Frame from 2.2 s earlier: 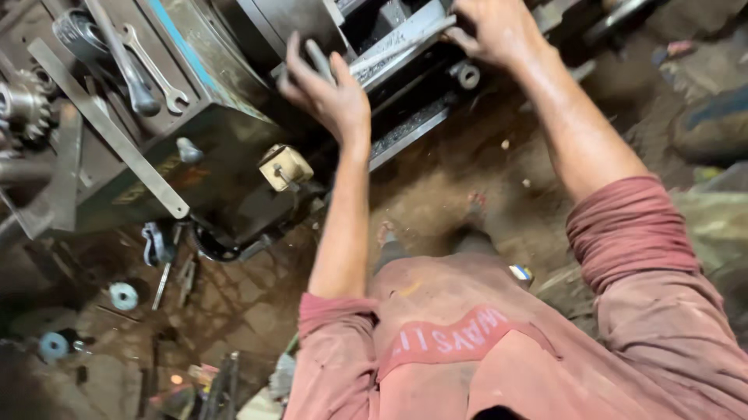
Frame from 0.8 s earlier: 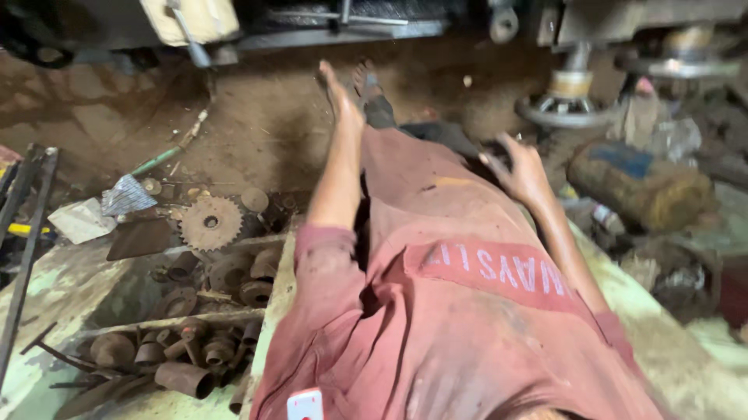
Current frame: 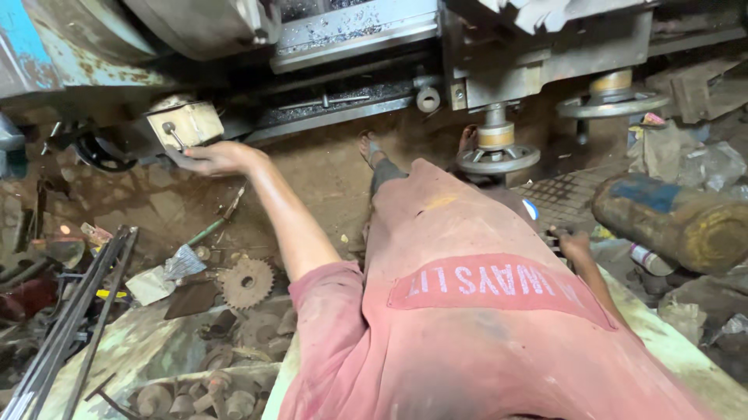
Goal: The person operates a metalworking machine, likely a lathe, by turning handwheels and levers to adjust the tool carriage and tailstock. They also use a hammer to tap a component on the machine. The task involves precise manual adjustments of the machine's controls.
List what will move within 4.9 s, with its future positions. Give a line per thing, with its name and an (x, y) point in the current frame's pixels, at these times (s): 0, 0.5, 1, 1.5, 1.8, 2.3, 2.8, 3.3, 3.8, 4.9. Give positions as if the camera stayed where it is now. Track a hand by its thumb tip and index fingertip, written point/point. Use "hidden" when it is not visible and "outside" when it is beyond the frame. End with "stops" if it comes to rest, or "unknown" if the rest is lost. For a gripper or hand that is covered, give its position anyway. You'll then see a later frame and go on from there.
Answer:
small switch lever: (179, 140) (157, 139) (163, 145) stops
small cross-slide handwheel: (497, 159) (497, 159) (497, 159) (497, 159) (502, 163) (499, 161) (483, 164) (465, 164) stops
large carriage handwheel: (612, 105) (612, 105) (610, 104) (610, 107) (617, 108) (608, 105) (592, 108) (573, 110) stops
lathe carriage: (543, 52) (543, 52) (543, 52) (565, 29) (577, 24) (562, 24) (540, 22) (500, 28) (513, 16) (518, 9)
left hand: (159, 152)/(146, 145) (115, 133)/(110, 132) (448, 167)/(432, 159) (528, 190)/(487, 174) (519, 163)/(507, 159) (507, 178)/(500, 180) (485, 180)/(478, 183) (481, 171)/(472, 173) (448, 173)/(424, 171) (450, 173)/(445, 164)
right hand: (543, 216)/(543, 220) (595, 164)/(610, 161) (556, 115)/(557, 118) (546, 126)/(543, 127) (589, 124)/(588, 121) (592, 126)/(586, 129) (592, 127)/(602, 134) (618, 114)/(643, 99) (592, 119)/(591, 87) (543, 126)/(552, 105)

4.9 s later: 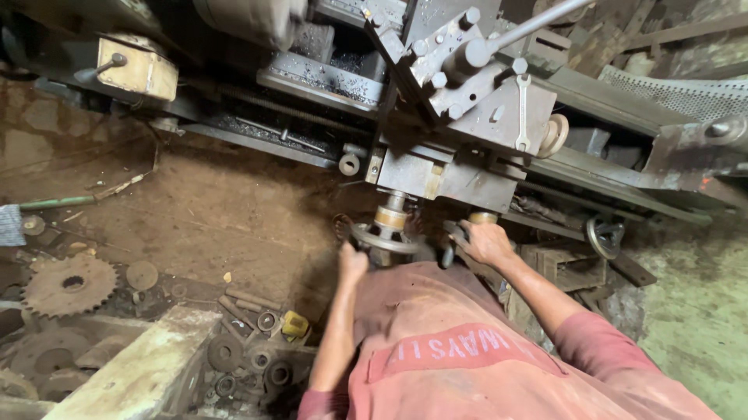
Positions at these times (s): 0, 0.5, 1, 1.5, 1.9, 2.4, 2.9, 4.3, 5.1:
lathe carriage: (462, 146) (457, 152) (449, 146) (447, 144) (445, 146) (447, 144) (447, 144) (453, 147) (454, 142)
left hand: (367, 244)/(366, 236) (400, 250)/(368, 228) (435, 265)/(430, 249) (371, 251)/(357, 239) (381, 253)/(369, 232) (407, 254)/(384, 233) (379, 251)/(368, 227) (386, 252)/(365, 226) (406, 252)/(377, 229)
right hand: (452, 237)/(463, 225) (462, 240)/(453, 221) (448, 234)/(446, 220) (442, 234)/(441, 219) (445, 234)/(447, 219) (445, 233)/(447, 218) (445, 233)/(448, 218) (500, 226)/(494, 229) (499, 225)/(496, 228)

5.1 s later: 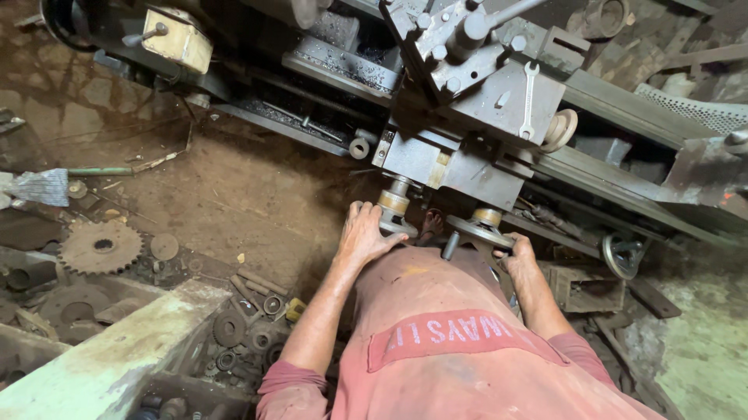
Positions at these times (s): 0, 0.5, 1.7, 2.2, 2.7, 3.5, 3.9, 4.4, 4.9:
lathe carriage: (467, 140) (465, 138) (451, 140) (450, 143) (454, 141) (458, 143) (470, 142) stops
left hand: (405, 237)/(379, 213) (412, 236)/(383, 210) (391, 232)/(354, 205) (416, 234)/(369, 213) (415, 231)/(401, 221) (378, 237)/(344, 224) (382, 235)/(376, 210) (397, 237)/(381, 216) (415, 240)/(394, 217)
right hand: (505, 225)/(501, 228) (502, 224)/(500, 225) (492, 227)/(490, 229) (491, 227)/(489, 231) (489, 228)/(487, 234) (498, 215)/(490, 232) (511, 227)/(496, 226) (510, 226)/(505, 227) (503, 224)/(499, 227)

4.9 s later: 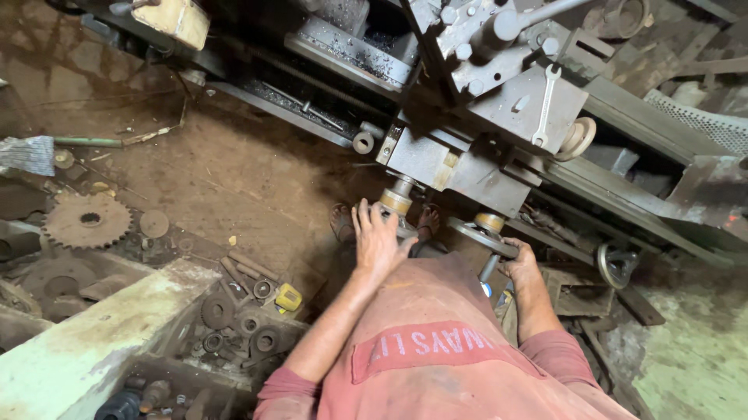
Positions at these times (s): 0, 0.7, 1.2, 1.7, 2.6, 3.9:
left hand: (413, 241)/(393, 215) (368, 212)/(360, 194) (371, 212)/(372, 196) (388, 220)/(368, 195) (421, 235)/(381, 214) (409, 231)/(397, 227)
right hand: (502, 228)/(498, 231) (507, 224)/(494, 227) (485, 240)/(492, 222) (483, 235)/(490, 227) (483, 240)/(487, 224) (476, 247)/(483, 238)

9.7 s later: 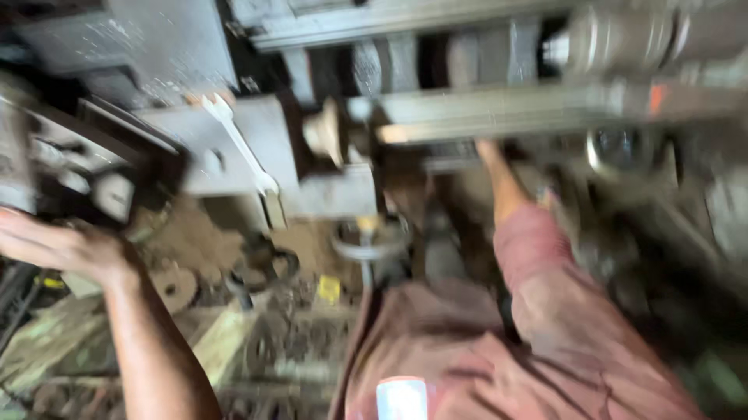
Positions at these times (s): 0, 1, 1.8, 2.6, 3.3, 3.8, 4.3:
square tool post with cutter: (76, 169) (91, 176) (79, 185) (62, 196) (54, 203) (100, 164) (105, 168)
long steel clamping lever: (21, 140) (21, 140) (21, 140) (138, 95) (79, 167) (68, 174) (68, 174)
heavy metal live center used as hammer: hidden hidden (319, 143) (340, 125) (354, 113) (477, 205) (468, 164)
left hand: (16, 211)/(1, 193) (20, 196)/(15, 170) outside outside outside (21, 190)/(25, 172) (23, 191)/(33, 180)
right hand: (474, 115)/(484, 113) (504, 134)/(487, 144) (357, 198)/(363, 185) outside (383, 170)/(375, 140) (458, 226)/(474, 230) (438, 155)/(438, 163)

